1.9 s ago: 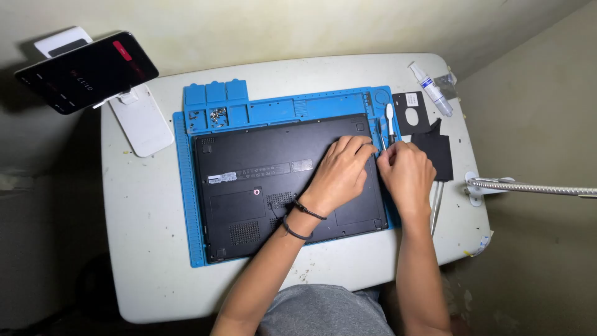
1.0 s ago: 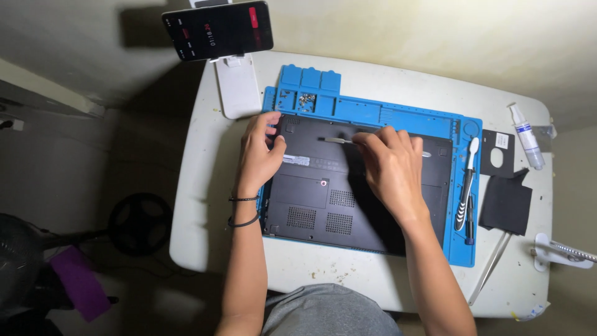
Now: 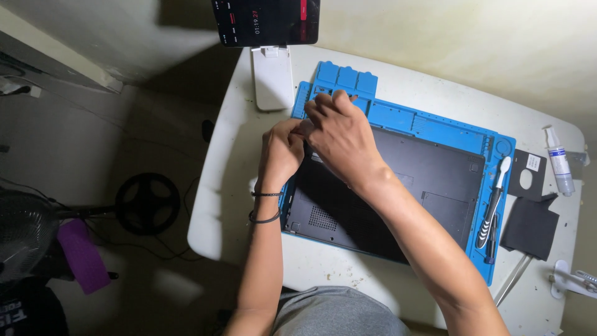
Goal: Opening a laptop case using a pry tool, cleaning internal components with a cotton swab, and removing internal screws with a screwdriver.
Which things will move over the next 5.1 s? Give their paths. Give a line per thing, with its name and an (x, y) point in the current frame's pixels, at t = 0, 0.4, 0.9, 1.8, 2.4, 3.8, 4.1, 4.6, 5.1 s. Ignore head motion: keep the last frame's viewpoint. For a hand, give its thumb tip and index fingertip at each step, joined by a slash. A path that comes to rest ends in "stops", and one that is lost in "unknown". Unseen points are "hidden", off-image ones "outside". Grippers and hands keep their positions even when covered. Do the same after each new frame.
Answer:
metal pry tool: (328, 114) (330, 113) (351, 109) (377, 119) (394, 126) (448, 136) (447, 125) (448, 119) (448, 116)
left hand: (289, 134)/(309, 130) (291, 138)/(305, 143) (293, 139)/(308, 129) (285, 141)/(294, 149) (303, 138)/(308, 123) (319, 116)/(319, 102) stops
right hand: (322, 125)/(316, 131) (323, 125)/(319, 132) (327, 116)/(332, 122) (303, 132)/(310, 143) (373, 128)/(371, 126) (422, 128)/(421, 131) (415, 121)/(415, 125) (416, 114)/(412, 124) (412, 112)/(410, 123)

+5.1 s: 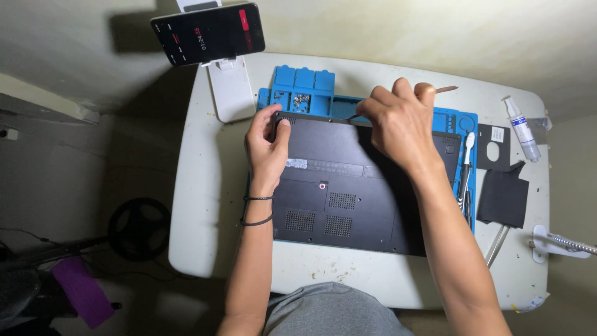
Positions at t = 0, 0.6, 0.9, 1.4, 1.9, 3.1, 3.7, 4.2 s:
metal pry tool: (401, 103) (399, 107) (380, 78) (372, 100) (362, 96) (395, 97) (404, 104) (402, 111)
left hand: (284, 122)/(280, 108) (285, 124)/(281, 108) (285, 125)/(283, 108) (285, 124)/(280, 107) (286, 124)/(282, 107) (314, 129)/(315, 116) (341, 131)/(342, 124) (344, 129)/(344, 126)
right hand: (367, 104)/(368, 115) (364, 110)/(368, 116) (356, 97)/(351, 108) (339, 111)/(345, 116) (329, 104)/(332, 110) (364, 108)/(369, 117) (374, 109)/(380, 119) (369, 116)/(378, 124)

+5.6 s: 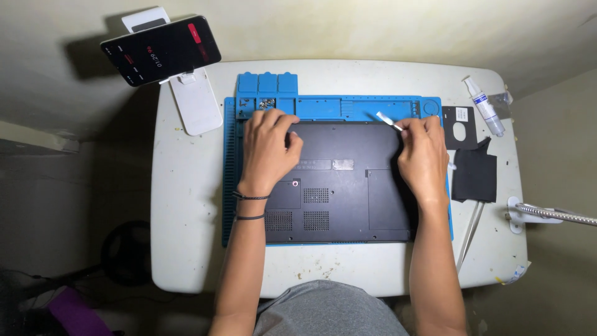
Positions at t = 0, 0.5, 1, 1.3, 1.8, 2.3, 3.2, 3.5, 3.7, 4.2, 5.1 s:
black laptop bottom cover: (329, 182) (331, 182) (330, 181) (332, 178) (346, 176) (331, 150) (332, 115) (336, 105) (334, 98) (330, 91) (336, 58)
metal pry tool: (409, 134) (423, 141) stops
left hand: (290, 136)/(296, 124) (246, 160)/(241, 146) (250, 167)/(249, 150) (244, 164)/(237, 145) (242, 175)/(242, 149) (241, 171)/(239, 148) (241, 160)/(224, 126) (247, 164)/(227, 123) (245, 171)/(225, 123) (248, 159)/(231, 124) (247, 125)/(227, 96)
right hand: (408, 132)/(400, 131) (426, 151)/(428, 145) (408, 164)/(420, 161) (418, 161)/(430, 157) (442, 149)/(447, 146) (433, 159)/(432, 129) (409, 163)/(425, 139) (416, 156)/(431, 129) (413, 169)/(430, 130) (413, 150)/(425, 127) (413, 123)/(420, 118)

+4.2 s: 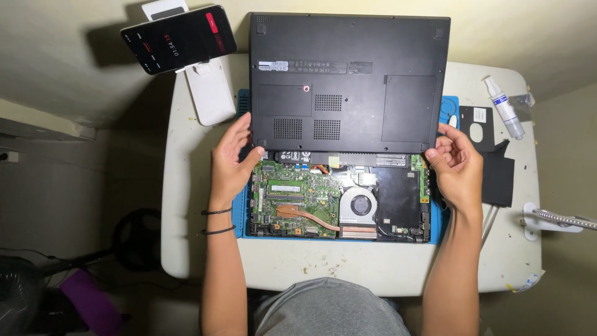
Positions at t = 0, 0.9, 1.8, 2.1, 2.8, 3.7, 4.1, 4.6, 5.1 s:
black laptop bottom cover: (346, 85) (354, 51) stops
white and black toothbrush: (452, 122) (452, 122) (452, 122) (452, 122) (452, 122) (460, 158) (328, 128) (292, 112) (273, 108)
left hand: (261, 151)/(245, 115) (261, 117)/(242, 87) (257, 110)/(254, 98) (256, 112)/(253, 101) (258, 124)/(257, 112) (294, 139)/(299, 128) (295, 150)/(291, 140) (312, 163)/(297, 144) (309, 164)/(297, 149)
right hand: (428, 149)/(441, 126) (429, 122)/(436, 117) (427, 118)/(434, 113) (428, 121)/(434, 116) (437, 162)/(442, 156) (456, 169)/(462, 168) (351, 136)/(348, 130) (331, 123)/(333, 120) (308, 114)/(309, 114)

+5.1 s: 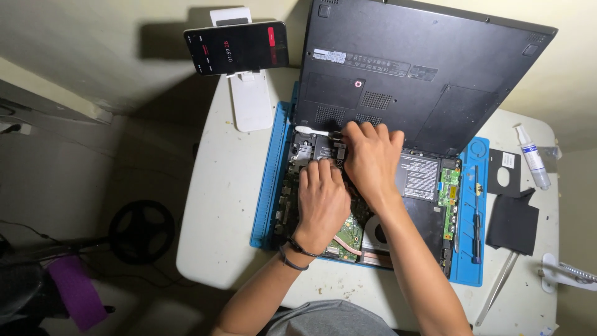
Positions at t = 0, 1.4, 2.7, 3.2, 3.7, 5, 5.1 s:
white and black toothbrush: (345, 136) (401, 152) (355, 143) (394, 153) (437, 166) (459, 173) (446, 166)
left hand: (339, 187)/(331, 170) (342, 186)/(330, 163) (350, 189)/(337, 166) (350, 188)/(337, 167) (348, 187)/(337, 167) (360, 188)/(348, 163) (361, 188)/(348, 163)
right hand: (346, 138)/(347, 138) (407, 155)/(407, 156) (353, 142)/(358, 143) (391, 156)/(397, 158) (438, 166)/(441, 171) (459, 171)/(465, 178) (444, 165)/(452, 171)

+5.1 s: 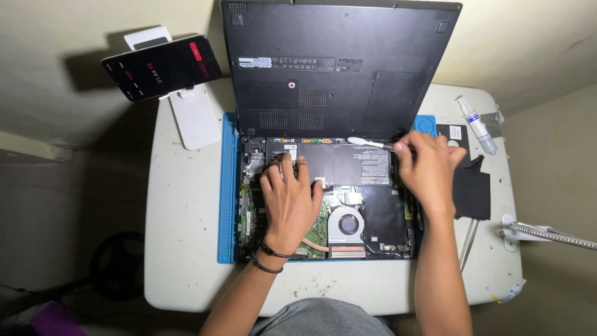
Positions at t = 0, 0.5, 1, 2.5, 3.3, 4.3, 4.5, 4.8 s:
white and black toothbrush: (396, 147) (420, 154) (417, 154) (408, 163) (422, 175) (431, 180) (428, 179) (415, 180)
left hand: (318, 184)/(301, 162) (324, 180)/(299, 158) (329, 183)/(310, 159) (310, 174)/(304, 161) (313, 178)/(315, 171) (349, 206)/(350, 195) (346, 206)/(347, 196) (329, 194)/(331, 186)
right hand: (394, 147)/(402, 152) (419, 148)/(431, 165) (409, 151)/(423, 162) (412, 161)/(413, 166) (428, 186)/(430, 185) (441, 190)/(440, 191) (443, 189)/(442, 190) (436, 186)/(440, 187)

